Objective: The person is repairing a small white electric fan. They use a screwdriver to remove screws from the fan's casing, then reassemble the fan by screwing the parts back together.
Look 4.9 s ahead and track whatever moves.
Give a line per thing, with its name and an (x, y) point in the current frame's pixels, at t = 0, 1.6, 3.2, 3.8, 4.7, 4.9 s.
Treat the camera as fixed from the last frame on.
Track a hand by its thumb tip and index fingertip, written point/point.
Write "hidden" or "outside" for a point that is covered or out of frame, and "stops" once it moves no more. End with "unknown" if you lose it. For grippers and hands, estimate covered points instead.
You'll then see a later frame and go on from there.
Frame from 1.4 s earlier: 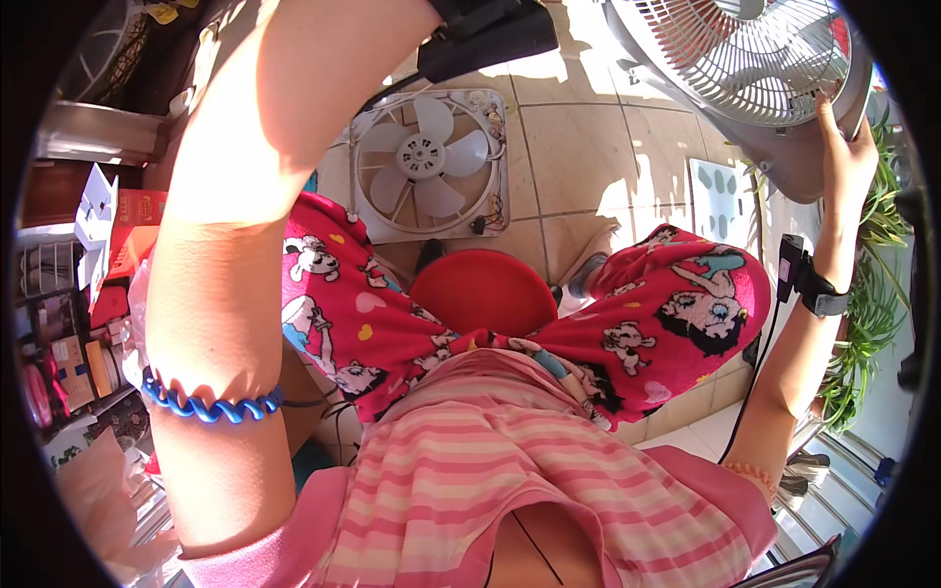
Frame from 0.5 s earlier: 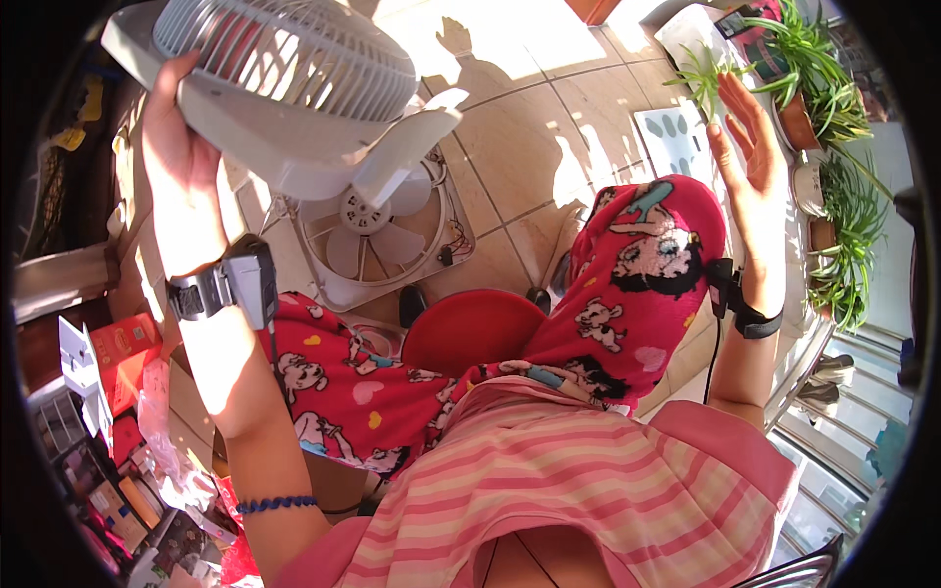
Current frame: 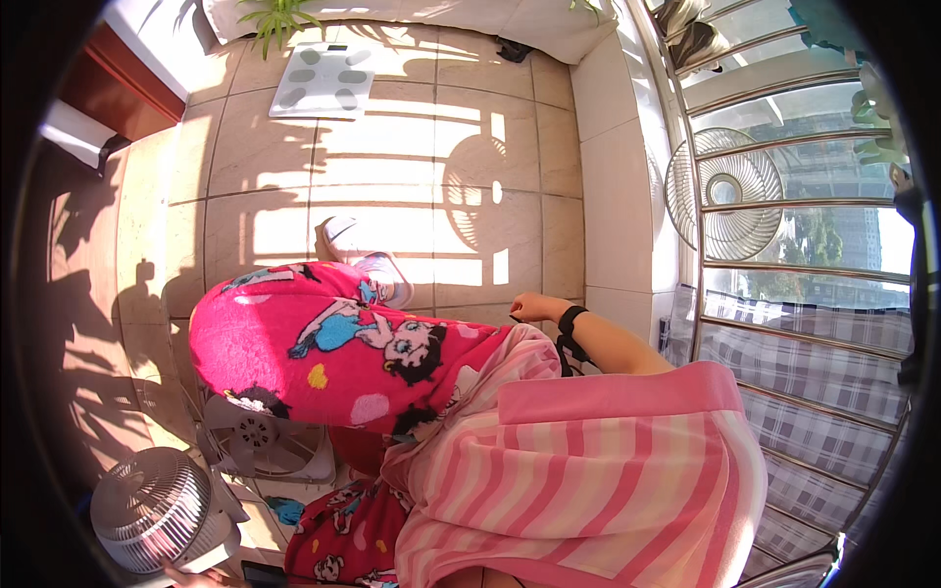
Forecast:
white fan casing with domed grille: (159, 514) (237, 564) (212, 539) (198, 525) stops
red-handled screwdriver: hidden hidden (269, 291) (288, 249) (275, 318) (273, 322)
left hand: (160, 553)/(160, 545) outside outside (204, 584)/(213, 577) (200, 575)/(201, 580) (198, 575)/(200, 578)
right hand: (513, 315)/(514, 314) (364, 373)/(361, 373) (277, 300)/(284, 293) (280, 260)/(285, 257) (279, 328)/(275, 323) (275, 329)/(274, 325)

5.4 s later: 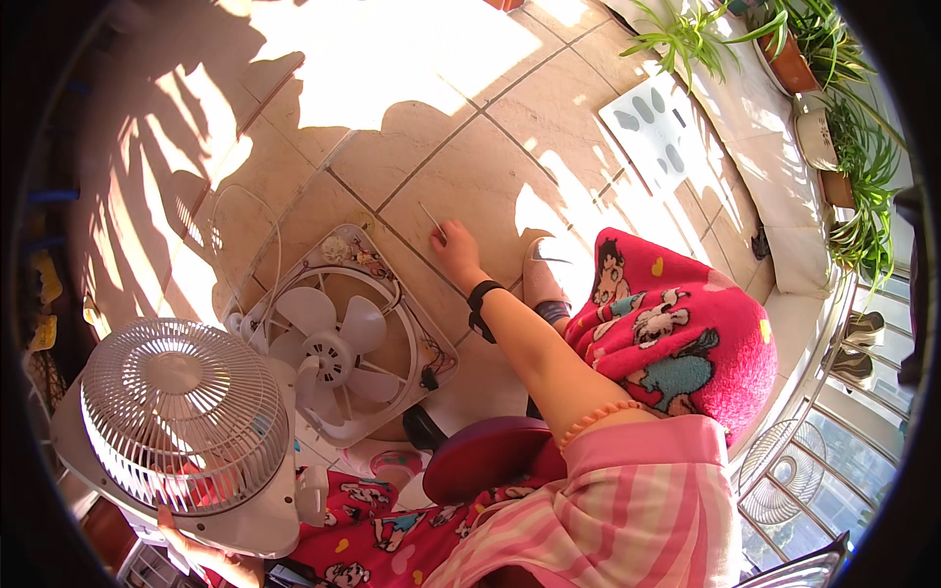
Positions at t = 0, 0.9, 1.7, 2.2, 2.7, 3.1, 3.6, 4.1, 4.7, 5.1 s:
white fan casing with domed grille: (179, 426) (180, 419) (189, 428) (188, 434) (204, 460) (214, 503) outside (413, 502) outside outside
red-handled screwdriver: (441, 232) (524, 175) (459, 167) (461, 181) (352, 289) (377, 287) (665, 525) (643, 425) outside (575, 576)
left hand: (163, 517)/(158, 493) (177, 519)/(155, 495) (159, 517)/(168, 499) (162, 517)/(171, 495) (183, 516)/(166, 475) (202, 580)/(171, 529) outside/(228, 579) (317, 514)/(316, 492) outside outside
right hand: (433, 236)/(438, 233) (509, 178)/(516, 177) (442, 163)/(441, 156) (444, 177)/(443, 177) (329, 280)/(325, 280) (340, 283)/(333, 281) (599, 535)/(582, 506) (617, 428)/(614, 413) outside (586, 577)/(543, 575)

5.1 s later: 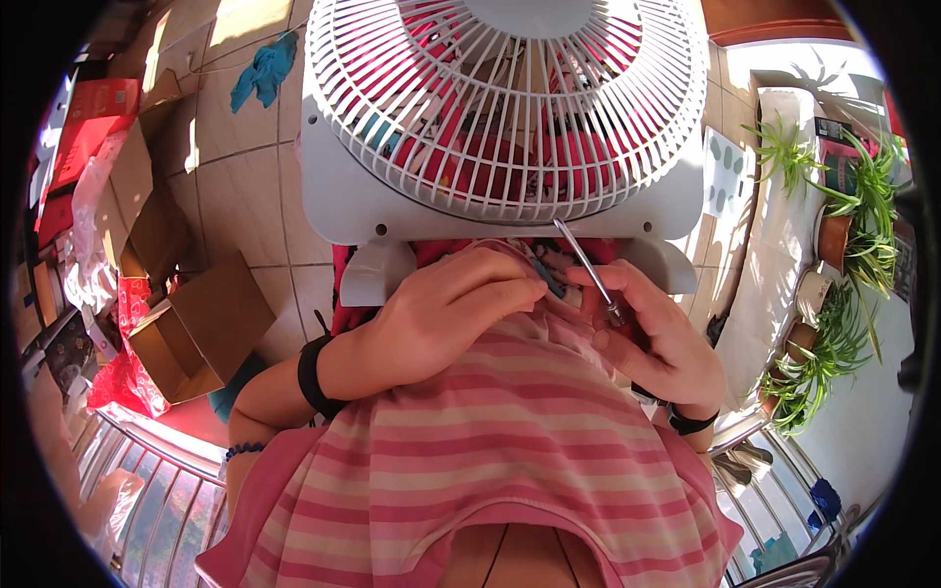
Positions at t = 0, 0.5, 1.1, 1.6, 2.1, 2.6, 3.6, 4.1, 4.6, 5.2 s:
white fan casing with domed grille: (504, 96) (504, 96) (488, 118) (494, 128) (494, 126) (494, 126) (502, 132) (505, 140) (499, 141) (493, 152)
red-handled screwdriver: (609, 301) (681, 318) (594, 233) (594, 253) (656, 300) (652, 302) (638, 338) (598, 342) (598, 335) (602, 335)
small metal screw: hidden hidden hidden hidden (507, 271) (513, 275) hidden hidden (519, 242) hidden
left hand: (518, 309)/(539, 283) (515, 300)/(530, 287) (500, 277)/(512, 254) (493, 273)/(517, 247) (497, 276)/(505, 253) (497, 276)/(503, 255) (503, 277)/(522, 237) (522, 254)/(523, 217) (525, 257)/(517, 225) (522, 268)/(510, 228)
right hand: (600, 330)/(571, 272) (682, 333)/(675, 297) (586, 242)/(586, 225) (576, 267)/(597, 252) (609, 305)/(616, 288) (593, 306)/(601, 289) (555, 288)/(555, 284) (541, 277)/(539, 267) (538, 274)/(537, 264) (551, 286)/(532, 266)

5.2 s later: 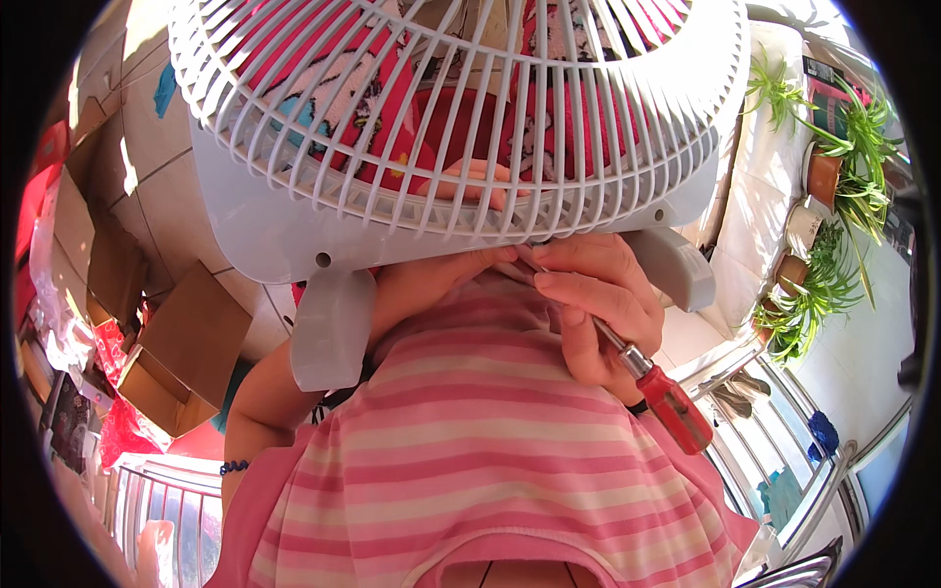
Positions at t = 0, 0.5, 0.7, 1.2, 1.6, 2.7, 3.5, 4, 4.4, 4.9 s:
white fan casing with domed grille: (463, 115) (457, 107) (459, 111) (459, 109) (459, 101) (456, 100) (458, 88) (470, 86) (481, 62) (491, 56)
red-handled screwdriver: (629, 356) (563, 367) (549, 363) (537, 361) (535, 369) (531, 344) (560, 319) (558, 316) (587, 316) (594, 305)
left hand: (517, 258)/(498, 211) (512, 246)/(497, 198) (508, 242)/(491, 197) (504, 248)/(479, 200) (505, 271)/(491, 203) (506, 247)/(493, 199) (504, 272)/(519, 249) (513, 257)/(531, 229) (530, 255)/(546, 235) (532, 236)/(538, 184)
right hand: (560, 290)/(541, 280) (536, 309)/(518, 241) (524, 314)/(511, 238) (517, 308)/(504, 230) (508, 310)/(507, 233) (512, 246)/(520, 234) (526, 230)/(546, 231) (543, 227)/(557, 221) (566, 217)/(577, 217) (564, 209)/(577, 199)

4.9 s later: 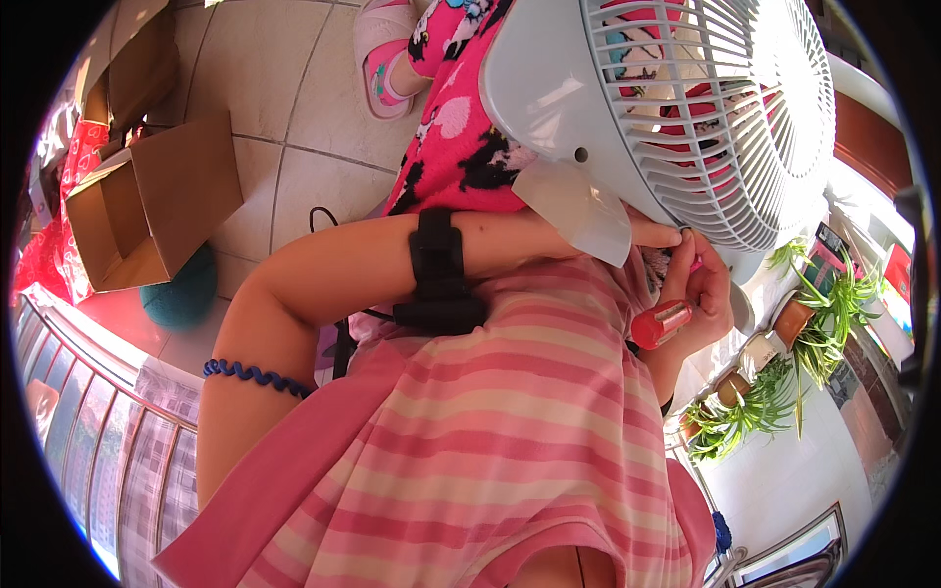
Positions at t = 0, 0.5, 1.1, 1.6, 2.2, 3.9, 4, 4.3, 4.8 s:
white fan casing with domed grille: (676, 110) (663, 121) (768, 135) (768, 135) (768, 135) (768, 135) (768, 135) (689, 143) (710, 150)
red-handled screwdriver: (672, 315) (685, 301) (721, 415) (825, 353) (802, 363) (698, 352) (698, 352) (725, 352) (715, 352)
small metal screw: hidden hidden (750, 319) (758, 276) (758, 294) hidden hidden hidden (690, 238)
left hand: (671, 241)/(670, 211) (664, 231)/(670, 192) (745, 323)/(779, 311) (747, 271)/(778, 258) (749, 279)/(779, 255) (599, 293)/(616, 268) (603, 285)/(619, 258) (661, 243)/(658, 234) (683, 244)/(679, 244)
right hand: (681, 237)/(694, 234) (678, 226)/(683, 228) (715, 309)/(759, 326) (820, 342)/(786, 307) (762, 321)/(778, 312) (677, 286)/(694, 263) (679, 287)/(695, 265) (689, 274)/(705, 266) (689, 271)/(698, 262)

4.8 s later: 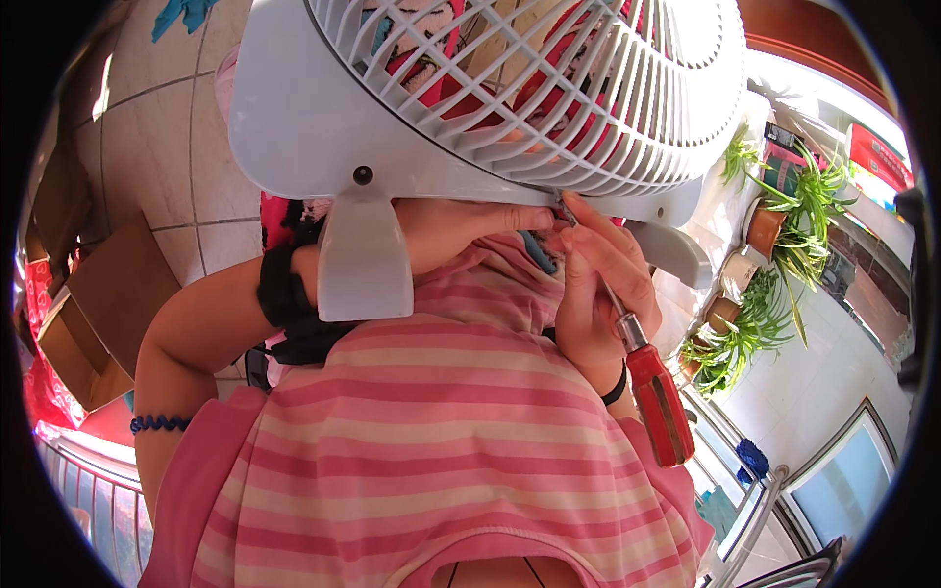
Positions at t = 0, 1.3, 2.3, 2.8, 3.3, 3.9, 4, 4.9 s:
white fan casing with domed grille: (507, 91) (534, 88) (555, 87) (546, 86) (525, 79) stops
red-handled screwdriver: (632, 332) (658, 261) (636, 306) (614, 305) (615, 304) (616, 300) (622, 295) (601, 303)
small metal screw: (560, 201) (540, 193) (558, 201) hidden hidden hidden hidden hidden
left hand: (547, 214)/(555, 212) (542, 212)/(529, 156) (542, 214)/(531, 174) (537, 212)/(528, 176) (530, 217)/(527, 178) (534, 210)/(533, 187) (535, 212)/(533, 190) (525, 208)/(519, 181)
right hand: (573, 241)/(577, 229) (570, 225)/(582, 203) (557, 233)/(580, 217) (552, 225)/(573, 206) (550, 217)/(574, 199) (554, 221)/(568, 200) (554, 219)/(570, 202) (540, 212)/(573, 210)

